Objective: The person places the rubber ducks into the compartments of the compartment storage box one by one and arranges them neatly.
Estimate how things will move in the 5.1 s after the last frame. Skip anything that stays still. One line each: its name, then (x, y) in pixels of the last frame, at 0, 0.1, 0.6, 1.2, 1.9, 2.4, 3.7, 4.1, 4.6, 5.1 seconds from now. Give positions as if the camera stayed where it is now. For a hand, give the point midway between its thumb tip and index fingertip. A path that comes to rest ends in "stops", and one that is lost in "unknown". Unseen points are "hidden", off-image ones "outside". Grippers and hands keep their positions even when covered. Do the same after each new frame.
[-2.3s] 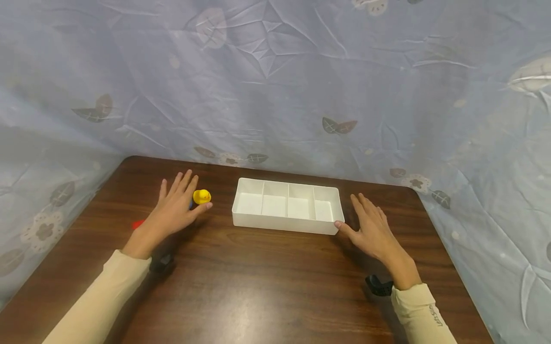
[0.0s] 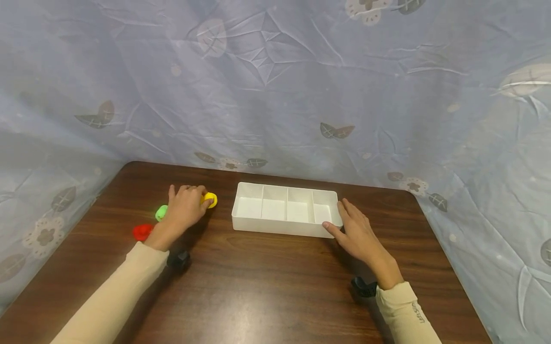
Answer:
yellow rubber duck: (209, 200) (210, 199) (216, 191) (231, 185) (266, 186) (288, 191) (320, 201) (327, 205) stops
left hand: (209, 197) (210, 196) (215, 189) (231, 182) (266, 183) (289, 190) (319, 199) (326, 204) stops

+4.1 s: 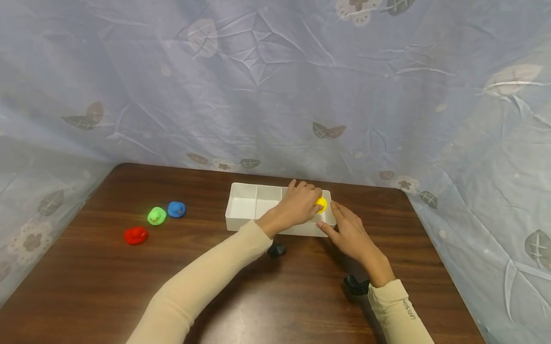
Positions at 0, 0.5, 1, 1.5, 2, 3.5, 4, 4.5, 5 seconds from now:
left hand: (320, 203) (321, 206) (320, 206) (321, 206) (315, 208) (319, 205) (309, 199) (299, 197) (286, 193)

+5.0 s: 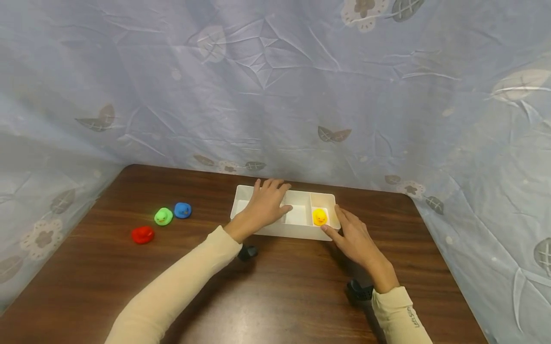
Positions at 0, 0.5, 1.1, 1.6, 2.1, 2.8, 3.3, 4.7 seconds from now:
left hand: (290, 196) (271, 190) (247, 185) (224, 184) (204, 186) (190, 196) (187, 204) (186, 202)

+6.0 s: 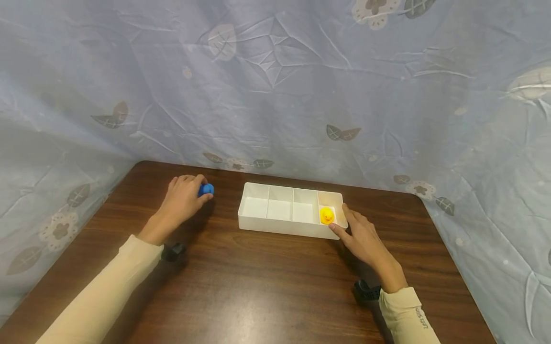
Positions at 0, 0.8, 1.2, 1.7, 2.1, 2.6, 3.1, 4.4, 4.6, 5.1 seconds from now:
blue rubber duck: (207, 190) (220, 188) (226, 186) (237, 185) (248, 186) (262, 188) (271, 192) (290, 195) (294, 197) (299, 200)
left hand: (209, 190) (222, 187) (228, 185) (240, 185) (251, 186) (264, 189) (273, 192) (291, 196) (295, 198) (300, 201)

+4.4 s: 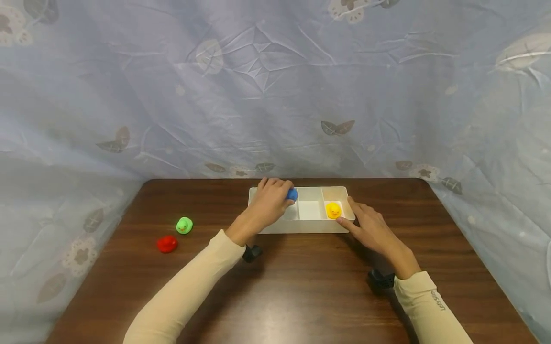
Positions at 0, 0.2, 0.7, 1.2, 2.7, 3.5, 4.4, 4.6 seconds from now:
blue rubber duck: (292, 195) (296, 196) (302, 199) (305, 200) (315, 210) (317, 211) (314, 215) (313, 214)
left hand: (293, 196) (297, 197) (303, 199) (306, 201) (315, 211) stops

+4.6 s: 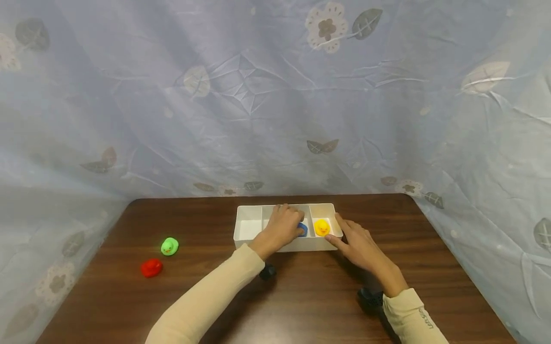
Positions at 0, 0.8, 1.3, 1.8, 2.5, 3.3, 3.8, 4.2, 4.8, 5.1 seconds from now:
left hand: (302, 227) (302, 227) (300, 221) (286, 213) (256, 209) (223, 213) (198, 220) (187, 228) (176, 239) (173, 242)

